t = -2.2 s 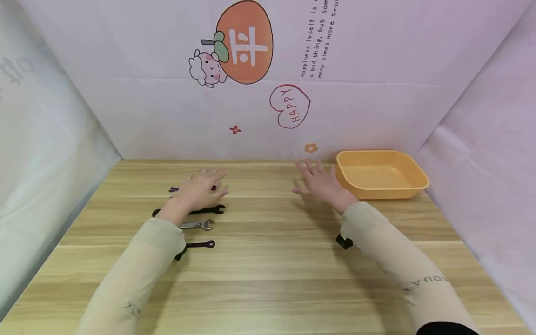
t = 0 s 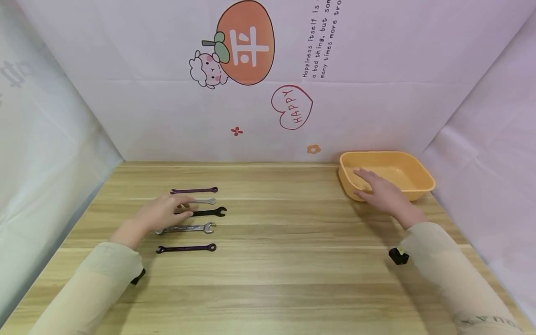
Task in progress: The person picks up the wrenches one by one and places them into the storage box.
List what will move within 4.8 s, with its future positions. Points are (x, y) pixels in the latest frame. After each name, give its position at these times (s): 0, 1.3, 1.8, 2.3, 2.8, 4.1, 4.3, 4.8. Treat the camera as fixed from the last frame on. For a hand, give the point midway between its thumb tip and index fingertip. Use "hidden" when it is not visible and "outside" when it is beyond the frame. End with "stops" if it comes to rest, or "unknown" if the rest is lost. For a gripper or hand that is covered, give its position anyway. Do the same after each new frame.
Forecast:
orange plastic storage box: (386, 176) (386, 176) (386, 176) (386, 177) (386, 177) (375, 179) (373, 180) (367, 182)
right hand: (359, 182) (395, 195) (403, 192) (404, 193) (404, 193) (391, 197) (390, 197) (384, 200)

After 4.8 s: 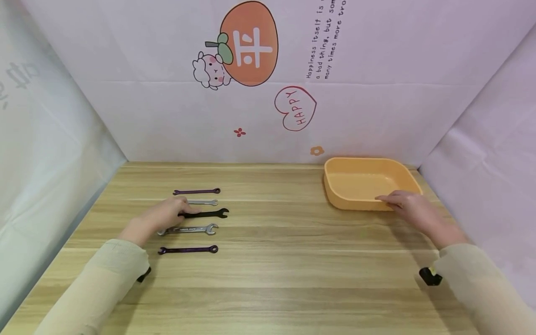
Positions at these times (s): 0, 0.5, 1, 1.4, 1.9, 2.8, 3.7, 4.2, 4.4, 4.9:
orange plastic storage box: (372, 184) (367, 185) (362, 186) (358, 187) (355, 187) (342, 189) (330, 192) (321, 193) (319, 194) (313, 195)
right hand: (389, 203) (384, 204) (379, 205) (375, 205) (370, 206) (359, 209) (346, 212) (337, 213) (334, 214) (327, 215)

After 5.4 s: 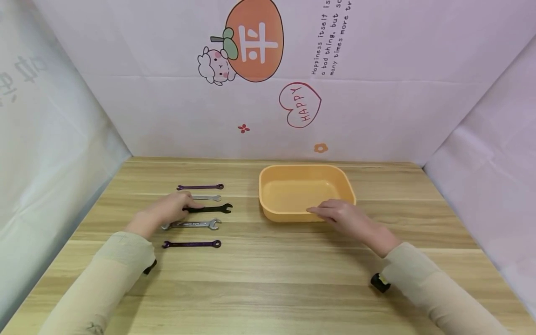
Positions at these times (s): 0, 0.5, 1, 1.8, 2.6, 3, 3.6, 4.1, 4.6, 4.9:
orange plastic storage box: (307, 193) (300, 195) (294, 198) stops
black combination wrench: (199, 209) (199, 209) (199, 209) (200, 210) (198, 210) (196, 206) (192, 198) (194, 188) (203, 181) (213, 180)
left hand: (201, 210) (201, 209) (200, 209) (200, 210) (198, 211) (194, 210) (192, 200) (192, 192) (201, 185) (211, 183)
right hand: (320, 214) (313, 217) (305, 220) (303, 222) (304, 226) (306, 225) (319, 212) (331, 201) (334, 196) (334, 196)

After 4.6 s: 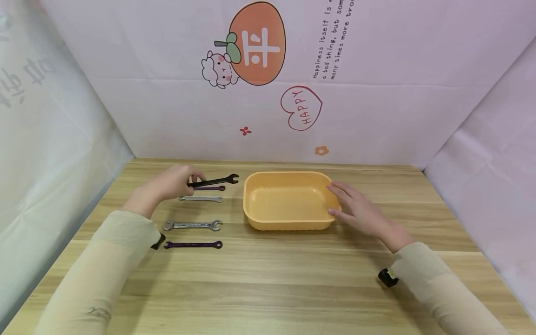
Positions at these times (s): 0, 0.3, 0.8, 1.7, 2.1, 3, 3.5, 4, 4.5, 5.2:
black combination wrench: (205, 182) (215, 181) (231, 180) (259, 184) (268, 186) (287, 197) (292, 200) (293, 207) (291, 213) (290, 214)
left hand: (203, 186) (213, 184) (230, 184) (257, 187) (266, 189) (285, 198) (292, 203) (294, 210) (293, 215) (292, 216)

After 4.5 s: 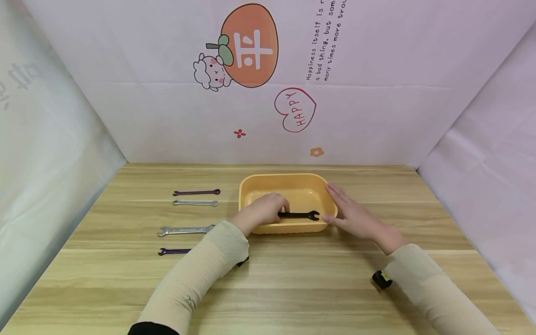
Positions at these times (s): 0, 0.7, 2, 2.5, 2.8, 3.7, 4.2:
left hand: (288, 217) (288, 218) (291, 211) (290, 206) (285, 203) (246, 194) (219, 200)

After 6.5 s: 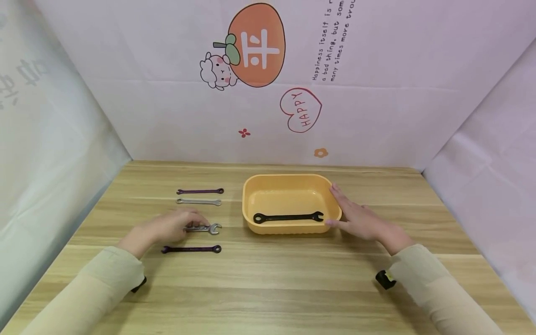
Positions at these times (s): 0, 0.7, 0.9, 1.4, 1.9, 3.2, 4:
large silver wrench: (193, 229) (193, 228) (193, 227) (194, 228) (194, 219) (205, 200) (221, 199)
left hand: (201, 229) (201, 228) (201, 228) (201, 228) (204, 220) (218, 201) (233, 199)

